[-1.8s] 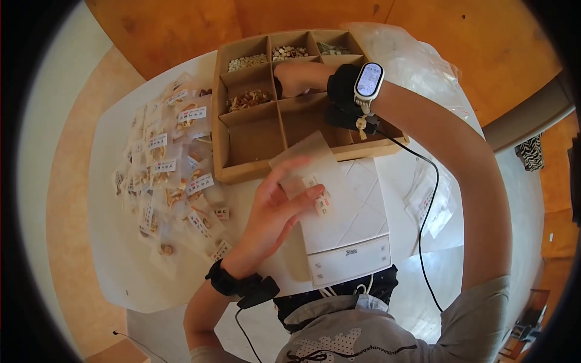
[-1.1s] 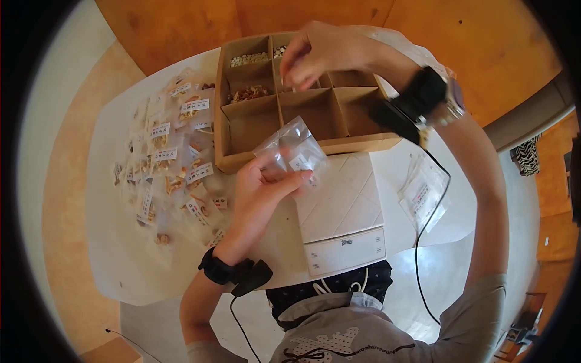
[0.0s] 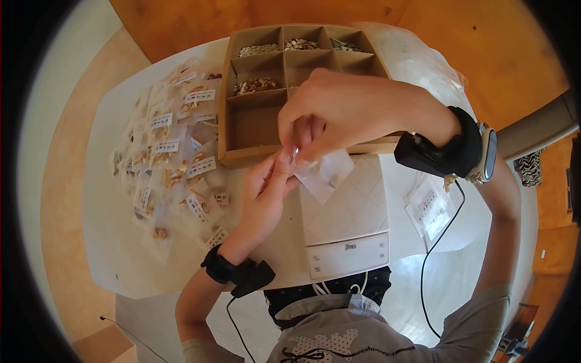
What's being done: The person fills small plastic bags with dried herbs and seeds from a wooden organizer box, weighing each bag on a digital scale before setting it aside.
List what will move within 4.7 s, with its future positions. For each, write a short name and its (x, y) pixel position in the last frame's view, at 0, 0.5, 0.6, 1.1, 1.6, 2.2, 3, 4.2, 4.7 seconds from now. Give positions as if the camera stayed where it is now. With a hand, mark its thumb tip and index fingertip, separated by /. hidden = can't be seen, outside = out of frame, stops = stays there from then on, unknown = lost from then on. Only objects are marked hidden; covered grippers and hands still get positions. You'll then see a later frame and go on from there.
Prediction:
small clear labeled plastic bag: (321, 172) (323, 177) (321, 177) (315, 174) (320, 197) (315, 205) (322, 203) (330, 187) (332, 198)
bunch of orange-brown dried herb strips: (256, 86) (246, 85) (245, 84) (277, 57) (323, 148) (323, 177) (336, 168) (329, 176) (327, 194)
left hand: (281, 151)/(303, 146) (291, 155)/(312, 154) (291, 154)/(313, 152) (280, 149)/(301, 148) (293, 159)/(305, 159) (302, 164)/(304, 151) (316, 171)/(310, 150) (314, 173)/(315, 153) (320, 182)/(314, 154)
right hand: (306, 148)/(299, 136) (251, 96)/(243, 86) (254, 90)/(247, 82) (273, 59)/(271, 59) (329, 156)/(323, 152) (325, 186)/(321, 184) (333, 189)/(326, 175) (376, 189)/(369, 182) (345, 174)/(339, 167)

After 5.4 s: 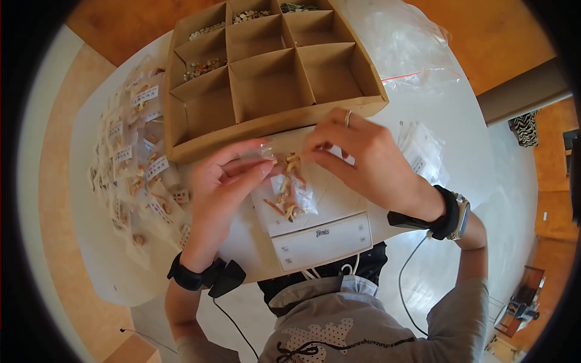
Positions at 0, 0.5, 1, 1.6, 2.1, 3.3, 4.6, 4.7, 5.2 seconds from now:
small clear labeled plastic bag: (289, 183) (290, 202) (293, 205) (293, 194) (298, 190) hidden hidden hidden (143, 142)
small clear labeled plastic bag: hidden hidden hidden hidden hidden (418, 167) (497, 128) (488, 132) (294, 124)
bunch of orange-brown dried herb strips: (290, 177) (300, 201) (302, 205) (304, 186) (303, 188) hidden hidden hidden hidden
left hand: (266, 166)/(264, 143) (283, 185)/(276, 152) (281, 184)/(275, 159) (265, 171)/(259, 143) (271, 176)/(269, 162) (110, 144)/(92, 125) (392, 223)/(407, 183) (421, 204)/(419, 164) (251, 151)/(263, 130)
right hand: (318, 163)/(311, 154) (307, 174)/(300, 169) (308, 184)/(315, 153) (307, 157)/(306, 159) (310, 163)/(307, 158) (432, 136)/(435, 126) (520, 142)/(499, 117) (521, 139)/(487, 106) (314, 112)/(305, 117)

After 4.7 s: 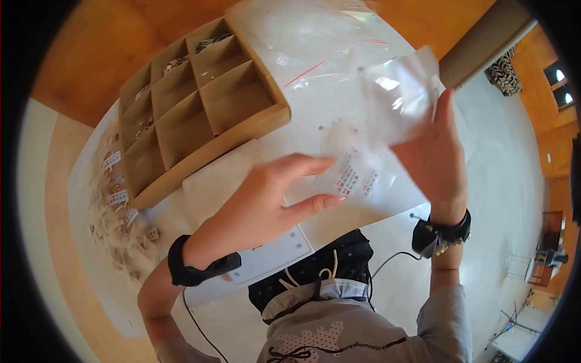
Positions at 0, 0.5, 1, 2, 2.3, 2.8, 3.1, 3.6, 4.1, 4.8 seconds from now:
small clear labeled plastic bag: (399, 96) (177, 170) (118, 183) (171, 200) (173, 198) (161, 193) (150, 190) (132, 190) (147, 192) (153, 200)
pinch of pale herb slices and seeds: hidden hidden hidden (145, 178) (146, 183) (155, 194) (146, 198) (140, 209) (153, 213) (161, 215)
left hand: (333, 206)/(328, 162) (148, 201)/(158, 182) (108, 189)/(116, 174) (174, 201)/(166, 177) (173, 200)/(160, 174) (134, 183)/(145, 171) (120, 187)/(130, 169) (106, 193)/(115, 176) (121, 189)/(130, 172) (122, 187)/(127, 172)
right hand: (455, 86)/(388, 64) (181, 158)/(186, 161) (141, 139)/(137, 128) (149, 190)/(145, 179) (150, 189)/(148, 180) (111, 184)/(133, 184) (107, 182)/(122, 179) (92, 148)/(99, 139) (145, 130)/(144, 128) (141, 193)/(137, 181)

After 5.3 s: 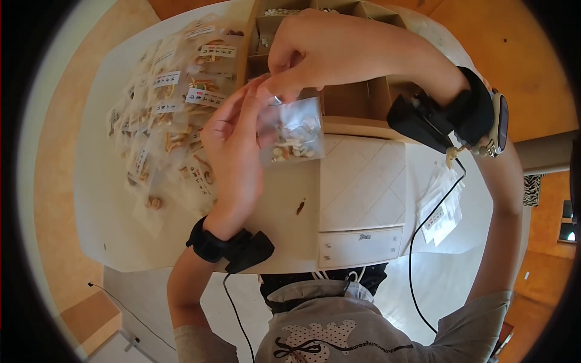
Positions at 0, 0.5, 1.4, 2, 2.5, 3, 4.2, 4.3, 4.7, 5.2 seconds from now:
small clear labeled plastic bag: (292, 127) (306, 130) (304, 140) (308, 127) (312, 131) (312, 131) (311, 134) (312, 136) stops
pinch of mixed dried seeds: hidden hidden hidden hidden hidden hidden (313, 60) (320, 89) (310, 99) hidden
left hand: (254, 89)/(262, 81) (278, 100)/(288, 91) (275, 96)/(281, 89) (276, 94)/(286, 86) (282, 99)/(291, 91) (283, 99)/(292, 89) (285, 101)/(292, 93) (282, 101)/(290, 93) (275, 105)/(281, 94) (275, 98)/(283, 89)
right hand: (270, 98)/(291, 91) (262, 65)/(263, 40) (312, 111)/(304, 94) (277, 30)/(274, 31) (270, 54)/(285, 52) (268, 61)/(277, 55) (303, 50)/(305, 56) (313, 80)/(309, 84) (313, 124)/(303, 110) (311, 111)/(298, 105)

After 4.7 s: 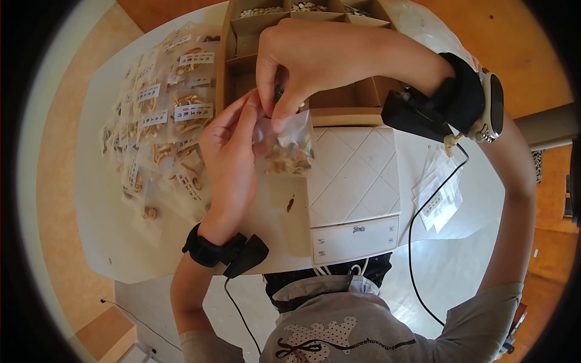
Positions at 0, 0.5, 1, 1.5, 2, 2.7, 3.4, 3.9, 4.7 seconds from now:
small clear labeled plastic bag: (286, 139) (286, 135) (283, 120) (288, 123) stops
left hand: (249, 105)/(256, 93) (246, 98)/(256, 88) (239, 96)/(252, 82) (248, 98)/(259, 84) (252, 97)/(263, 85) (250, 95)/(261, 87) (245, 95)/(255, 87) (246, 96)/(257, 88) (251, 94)/(262, 91)
right hand: (286, 119)/(276, 107) (279, 107)/(268, 102) (240, 13)/(249, 18) (256, 48)/(259, 43) (235, 72)/(251, 62) (236, 52)/(245, 47) (235, 51)/(243, 59) (238, 69)/(241, 61) (259, 50)/(263, 42)

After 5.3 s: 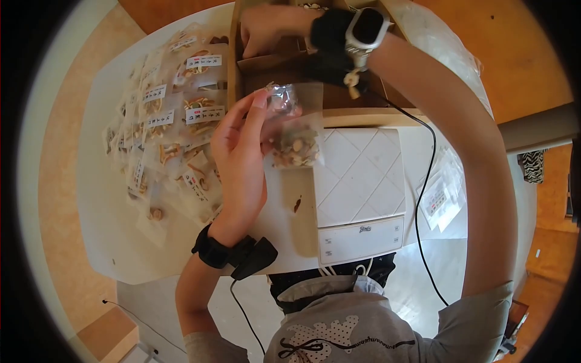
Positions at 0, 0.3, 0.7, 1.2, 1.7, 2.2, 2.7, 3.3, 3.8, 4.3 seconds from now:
right hand: (250, 61)/(254, 52) (273, 71)/(272, 72) (303, 113)/(295, 105) (258, 50)/(255, 39) (250, 70)/(269, 63) (244, 61)/(243, 51) (296, 103)/(295, 91) (255, 63)/(264, 61) (245, 61)/(245, 60) (298, 97)/(286, 88)

